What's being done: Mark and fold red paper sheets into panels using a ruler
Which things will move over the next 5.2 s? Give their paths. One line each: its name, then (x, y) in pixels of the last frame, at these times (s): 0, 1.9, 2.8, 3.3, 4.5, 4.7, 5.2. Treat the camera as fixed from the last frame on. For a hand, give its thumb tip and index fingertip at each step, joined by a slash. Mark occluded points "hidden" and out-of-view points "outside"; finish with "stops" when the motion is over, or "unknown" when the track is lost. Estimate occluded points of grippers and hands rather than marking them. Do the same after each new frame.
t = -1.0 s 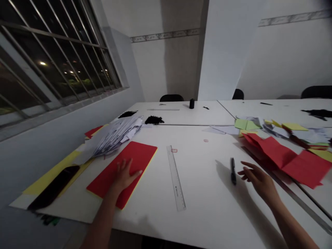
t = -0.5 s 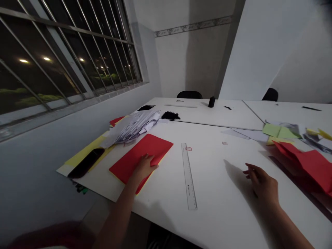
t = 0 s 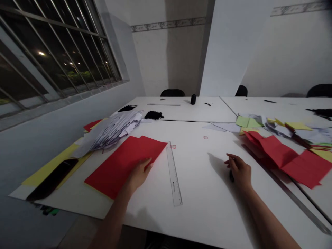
red paper sheet: (137, 164) (144, 162) (164, 170) (180, 168) (183, 167) (183, 168) (189, 167)
left hand: (151, 165)/(153, 160) (153, 171)/(149, 166) (178, 180)/(179, 171) (171, 168)/(171, 159) unknown
right hand: (229, 158)/(227, 155) (216, 168)/(209, 163) (192, 181)/(185, 176) (201, 171)/(195, 165) (205, 161)/(203, 155) (201, 166)/(204, 154) (210, 163)/(212, 150)

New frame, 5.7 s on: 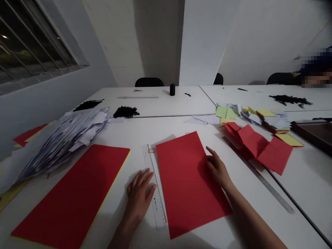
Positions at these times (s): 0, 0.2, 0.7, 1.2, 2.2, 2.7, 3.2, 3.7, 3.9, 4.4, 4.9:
red paper sheet: (188, 178) (189, 182) (183, 188) (175, 198) stops
clear plastic ruler: (154, 183) (153, 182) (150, 181) (143, 174) (138, 184) (131, 175) (155, 174) (155, 168) (165, 169) (177, 164) (184, 167)
black pen: (216, 163) (216, 163) (216, 163) (216, 163) (217, 170) (215, 171) (213, 173) (194, 190) (203, 177) (209, 166) (208, 164)
left hand: (152, 185)/(153, 174) (153, 186)/(155, 174) (149, 184)/(155, 176) (143, 182)/(144, 172) (135, 192)/(140, 172) (137, 183)/(139, 172) (160, 181)/(158, 168) (175, 181)/(172, 176) (179, 186)/(174, 166) (176, 209)/(178, 187) (171, 177)/(171, 169)
right hand: (207, 162)/(206, 148) (205, 163)/(203, 149) (202, 164)/(197, 157) (203, 163)/(198, 156) (215, 165)/(212, 156) unknown

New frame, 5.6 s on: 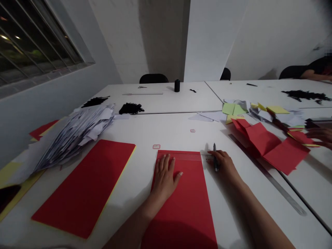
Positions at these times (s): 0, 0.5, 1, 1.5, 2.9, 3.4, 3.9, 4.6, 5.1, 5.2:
black pen: (215, 158) (215, 157) (215, 157) (214, 157) (214, 157) (215, 157) (215, 157) (199, 138) (183, 141) (183, 142)
right hand: (209, 159)/(208, 153) (209, 158)/(208, 152) (209, 158)/(208, 152) (208, 158)/(207, 151) (208, 158)/(207, 152) (209, 158)/(207, 152) (209, 158)/(207, 152) (192, 138)/(189, 141) (174, 145)/(178, 147) (175, 145)/(180, 147)

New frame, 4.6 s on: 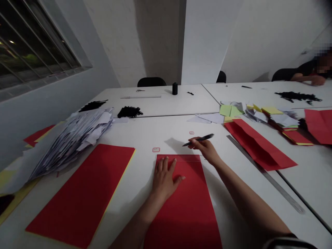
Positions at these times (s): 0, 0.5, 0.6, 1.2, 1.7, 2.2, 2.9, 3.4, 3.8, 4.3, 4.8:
clear plastic ruler: (188, 158) (189, 158) (189, 158) (189, 158) (189, 158) (188, 159) (201, 158) (211, 157) (212, 155) stops
black pen: (199, 140) (183, 144) (183, 144) (184, 145) (184, 145) (203, 134) (208, 163) (215, 162) (217, 162) stops
left hand: (182, 176)/(174, 160) (183, 175)/(175, 160) (183, 176)/(175, 160) (184, 175)/(176, 160) (183, 175)/(176, 159) (183, 176)/(175, 159) (182, 174)/(172, 157) (178, 172)/(173, 161) (192, 170)/(188, 158) (194, 171)/(190, 158) (193, 170)/(191, 158)
right hand: (192, 140)/(189, 143) (174, 148)/(178, 149) (175, 148)/(180, 150) (175, 149)/(180, 150) (175, 149)/(180, 151) (195, 129)/(191, 131) (203, 160)/(195, 159) (211, 158)/(203, 156) (213, 158)/(204, 155) stops

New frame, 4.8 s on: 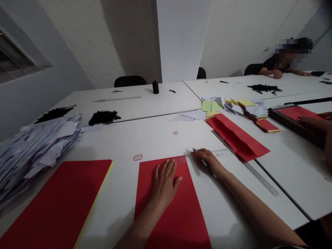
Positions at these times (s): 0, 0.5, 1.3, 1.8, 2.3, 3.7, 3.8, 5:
black pen: (205, 163) (205, 162) (205, 163) (205, 163) (205, 163) (177, 146) (177, 147) (193, 133)
right hand: (198, 159)/(191, 156) (197, 158)/(192, 157) (198, 159)/(192, 157) (197, 158)/(192, 157) (198, 159)/(192, 157) (168, 153)/(174, 154) (168, 154)/(174, 154) (183, 133)/(184, 137)

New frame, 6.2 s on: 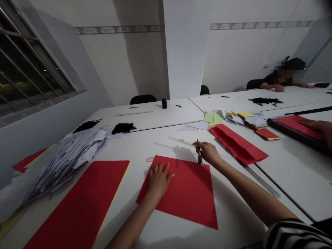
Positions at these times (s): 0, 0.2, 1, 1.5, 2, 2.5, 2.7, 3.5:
red paper sheet: (180, 188) (186, 190) (187, 199) stops
clear plastic ruler: (193, 145) (190, 156) (182, 171) stops
black pen: (199, 153) (193, 165) (188, 183) stops
left hand: (171, 174)/(169, 165) (174, 183)/(169, 171) (169, 187)/(166, 174) stops
right hand: (200, 149)/(194, 146) (193, 160)/(184, 157) (181, 176)/(175, 174) stops

